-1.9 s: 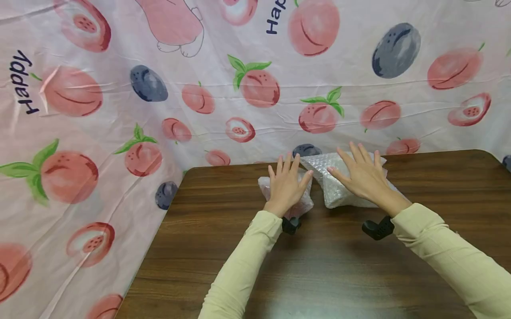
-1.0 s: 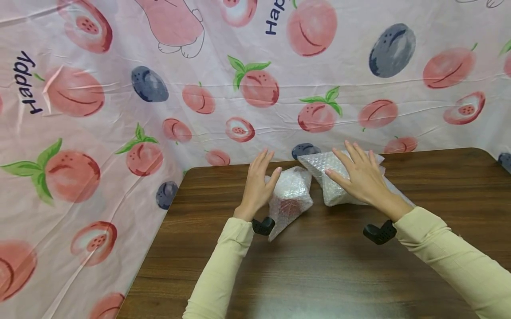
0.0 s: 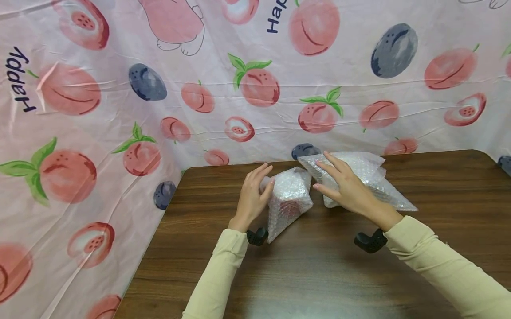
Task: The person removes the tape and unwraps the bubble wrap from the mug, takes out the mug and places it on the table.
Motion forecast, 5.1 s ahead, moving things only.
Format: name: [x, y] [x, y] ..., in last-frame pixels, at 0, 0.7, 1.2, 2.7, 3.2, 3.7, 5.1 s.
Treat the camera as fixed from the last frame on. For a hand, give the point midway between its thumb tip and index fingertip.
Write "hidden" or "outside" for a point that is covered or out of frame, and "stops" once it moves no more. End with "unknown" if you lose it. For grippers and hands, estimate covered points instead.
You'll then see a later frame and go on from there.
left hand: [264, 173] [268, 183] [268, 189] [275, 197] stops
right hand: [307, 174] [285, 189] [282, 192] stops

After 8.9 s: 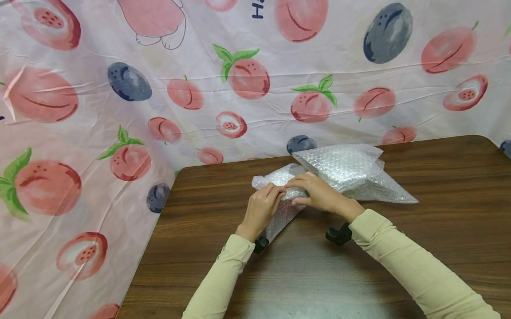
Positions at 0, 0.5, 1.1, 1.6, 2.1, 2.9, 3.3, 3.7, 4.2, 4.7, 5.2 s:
left hand: [276, 192] [275, 192] [275, 190] [273, 188] [273, 188] [271, 188] [266, 182] [262, 179] [254, 171] [248, 162] [243, 153]

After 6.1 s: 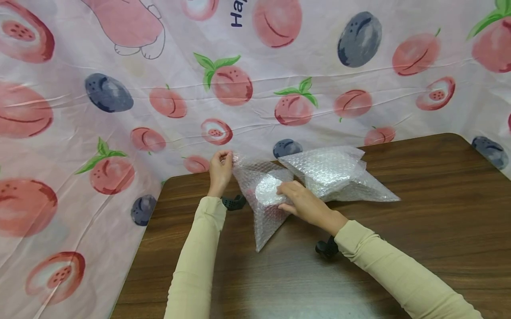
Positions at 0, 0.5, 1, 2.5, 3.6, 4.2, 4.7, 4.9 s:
left hand: [223, 153] [221, 153] [222, 152] [259, 190] [263, 196] [255, 186] stops
right hand: [269, 200] [269, 198] [269, 198] [269, 198] [271, 197] [270, 191] [272, 188] [275, 191]

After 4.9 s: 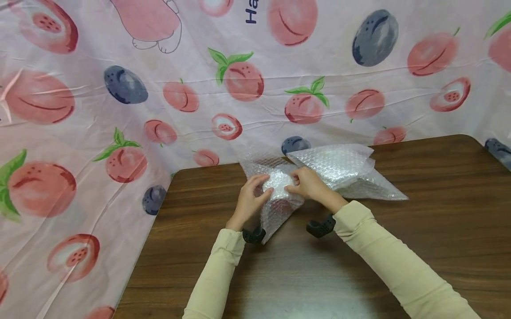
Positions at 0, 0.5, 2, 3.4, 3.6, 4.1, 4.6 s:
right hand: [282, 186] [277, 182] [279, 188] [288, 203] [290, 210] [288, 225] [291, 229]

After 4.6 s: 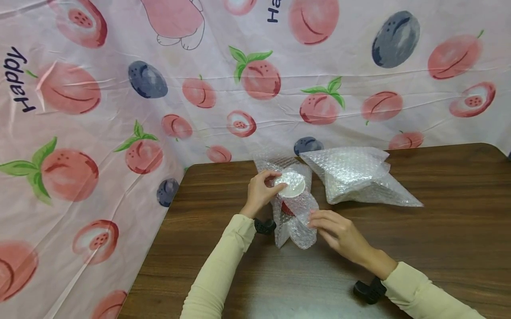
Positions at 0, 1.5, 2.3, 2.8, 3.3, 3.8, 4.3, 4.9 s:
left hand: [275, 179] [275, 179] [275, 179] [276, 179] [280, 184] stops
right hand: [303, 227] [309, 202] [290, 180] stops

